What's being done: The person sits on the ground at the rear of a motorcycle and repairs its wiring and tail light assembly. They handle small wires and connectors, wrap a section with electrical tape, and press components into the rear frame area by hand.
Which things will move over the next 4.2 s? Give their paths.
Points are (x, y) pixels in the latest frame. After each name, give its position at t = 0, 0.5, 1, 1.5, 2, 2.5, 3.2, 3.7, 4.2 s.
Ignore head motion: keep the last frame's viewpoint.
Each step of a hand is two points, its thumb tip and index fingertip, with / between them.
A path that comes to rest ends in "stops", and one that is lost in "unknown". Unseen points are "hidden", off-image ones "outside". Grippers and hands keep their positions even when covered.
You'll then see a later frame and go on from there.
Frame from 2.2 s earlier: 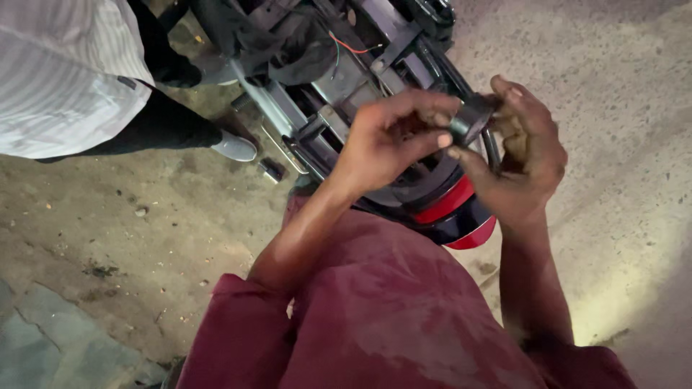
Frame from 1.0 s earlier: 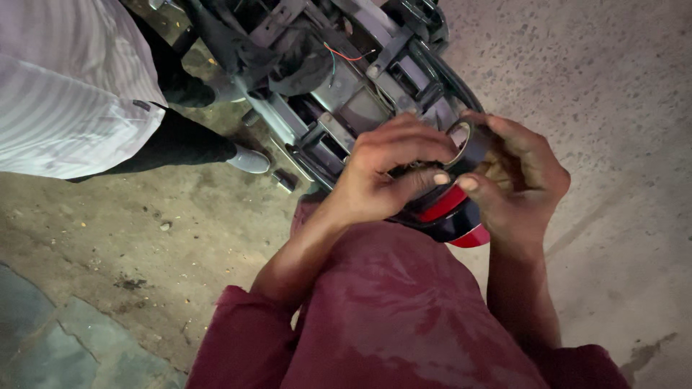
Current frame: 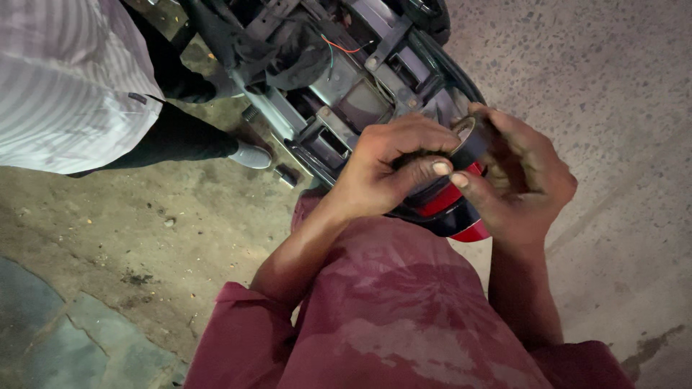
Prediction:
roll of black electrical tape: (467, 143) (475, 143) (477, 144) (488, 157) (489, 160) (491, 166) (492, 167) (485, 155) (466, 137)
left hand: (447, 169)/(456, 147) (449, 173)/(465, 145) (453, 170)/(467, 143) (461, 192)/(469, 154) (465, 196)/(476, 160) (472, 202)/(481, 168) (474, 204)/(482, 169) (471, 191)/(477, 157) (461, 174)/(479, 139)
right hand: (454, 165)/(496, 113) (475, 170)/(501, 120) (491, 152)/(515, 112) (515, 145)/(515, 129) (507, 141)/(518, 124) (505, 146)/(517, 133) (498, 155)/(512, 137) (477, 172)/(506, 158) (479, 156)/(506, 140)

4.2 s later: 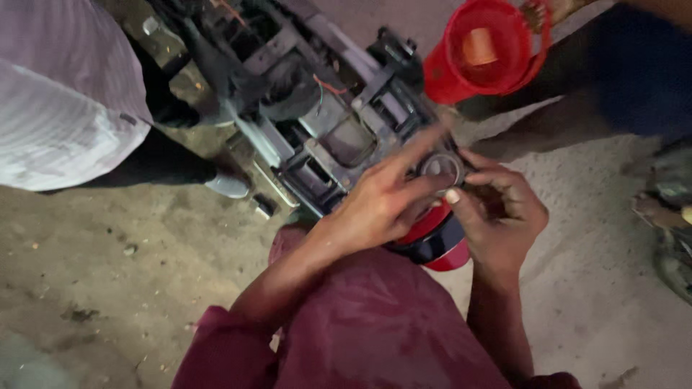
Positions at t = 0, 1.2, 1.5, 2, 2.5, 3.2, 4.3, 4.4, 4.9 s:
roll of black electrical tape: (441, 172) (460, 156) (454, 161) (452, 162) (452, 165) (449, 171) stops
left hand: (437, 202)/(452, 173) (442, 185)/(463, 139) (446, 186)/(460, 140) (445, 184)/(449, 141) (454, 190)/(461, 153) (445, 191)/(455, 159) (434, 186)/(452, 157) (427, 183)/(455, 156) (435, 186)/(459, 157)
right hand: (452, 189)/(473, 177) (472, 168)/(480, 162) (461, 171)/(482, 158) (453, 175)/(473, 170) (454, 175)/(469, 178) (449, 183)/(468, 183) (449, 181)/(466, 183) (457, 181)/(470, 173) (458, 183)/(470, 176)

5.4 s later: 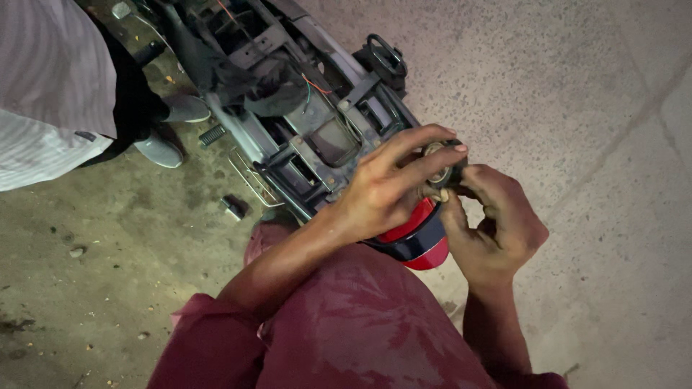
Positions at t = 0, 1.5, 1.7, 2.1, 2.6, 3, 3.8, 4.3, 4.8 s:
roll of black electrical tape: (446, 165) (442, 174) (444, 176) (438, 175) (415, 177) (415, 179) (415, 185) stops
left hand: (423, 178)/(458, 150) (429, 184)/(451, 171) (433, 186)/(453, 175) (432, 190)/(448, 177) (419, 185)/(426, 171) (419, 191)/(421, 171) (411, 200)/(412, 180) (414, 207)/(415, 188) (405, 205)/(408, 185)
right hand: (451, 194)/(468, 177) (456, 200)/(448, 178) (457, 199)/(447, 182) (449, 199)/(441, 178) (434, 186)/(447, 177) (427, 194)/(439, 182) (451, 196)/(450, 191) (439, 201)/(445, 196) (438, 200)/(442, 190)

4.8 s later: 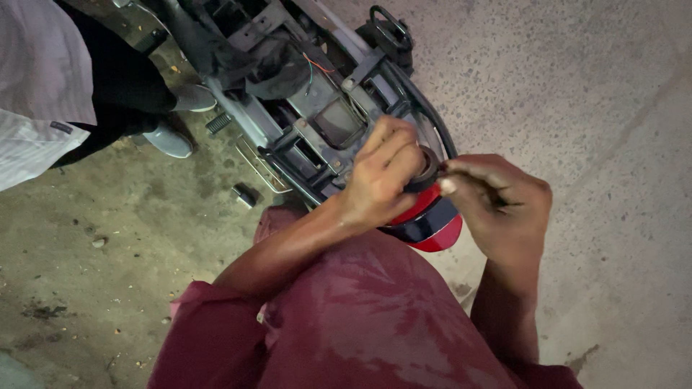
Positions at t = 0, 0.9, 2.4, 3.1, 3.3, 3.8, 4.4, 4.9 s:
roll of black electrical tape: (422, 168) (426, 175) (427, 190) (433, 193) (434, 195) (434, 194) (433, 190) (420, 186)
left hand: (414, 185)/(416, 163) (418, 193)/(420, 168) (448, 219)/(420, 186) (450, 222)/(428, 186) (452, 222)/(427, 188) (454, 217)/(427, 186) (428, 206)/(432, 184) (410, 202)/(410, 180)
right hand: (448, 178)/(452, 167) (451, 185)/(455, 172) (429, 201)/(448, 200) (434, 206)/(453, 209) (434, 206)/(455, 210) (437, 203)/(462, 205) (448, 201)/(459, 198) (447, 197)/(451, 176)

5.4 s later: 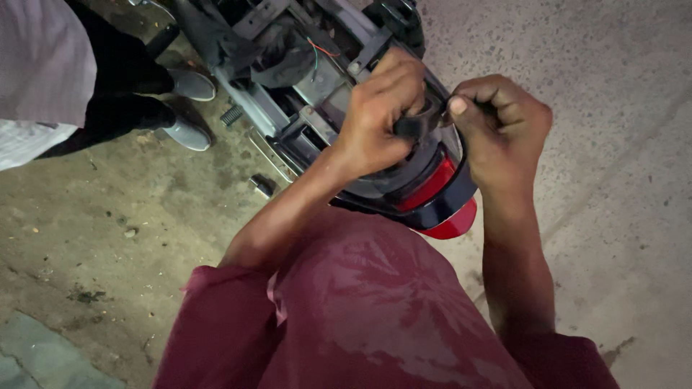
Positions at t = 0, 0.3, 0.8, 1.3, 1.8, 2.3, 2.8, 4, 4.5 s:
roll of black electrical tape: (421, 116) (434, 82) (411, 87) (397, 93) (393, 93) (391, 91) (395, 95) (395, 103) (400, 120)
thin motorcycle wire: hidden hidden (395, 114) (394, 109) (394, 109) (393, 109) (391, 107) (382, 107) (382, 107)
left hand: (416, 127)/(405, 110) (393, 109)/(385, 78) (396, 118)/(391, 108) (393, 113)/(383, 104) (393, 112)/(383, 102) (394, 112)/(383, 96) (391, 109)/(381, 93) (384, 113)/(382, 93) (383, 111)/(384, 100)
right hand: (455, 98)/(457, 107) (462, 81)/(462, 82) (421, 92)/(422, 87) (410, 102)/(401, 93) (408, 109)/(398, 99) (410, 114)/(398, 101) (402, 113)/(401, 103) (410, 98)/(399, 84) (418, 119)/(401, 100)

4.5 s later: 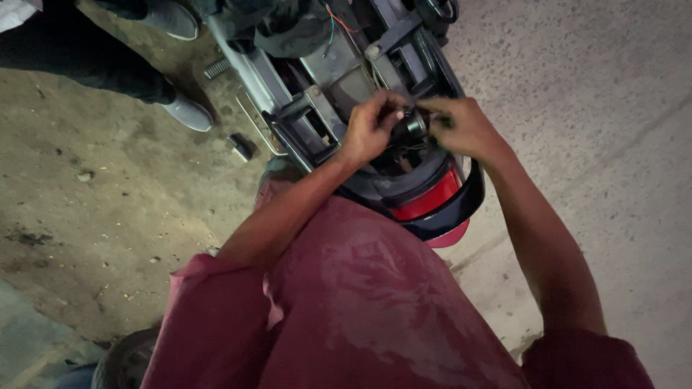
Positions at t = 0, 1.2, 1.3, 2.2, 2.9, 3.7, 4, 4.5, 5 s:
roll of black electrical tape: (414, 125) (408, 131) (408, 132) (410, 130) (420, 119) (408, 109) (404, 107) (406, 107) (405, 118)
left hand: (399, 114)/(403, 103) (400, 114)/(396, 107) (402, 113)/(398, 107) (400, 117)/(404, 107) (399, 120)/(396, 92) (394, 114)/(377, 96) (396, 109)/(376, 92) (393, 117)/(397, 105) (388, 110)/(384, 102)
right hand: (432, 128)/(419, 105) (409, 132)/(414, 129) (409, 133)/(413, 129) (405, 147)/(411, 139) (430, 102)/(431, 107) (415, 123)/(409, 107) (402, 124)/(404, 113) (402, 113)/(411, 106) (401, 124)/(406, 114)

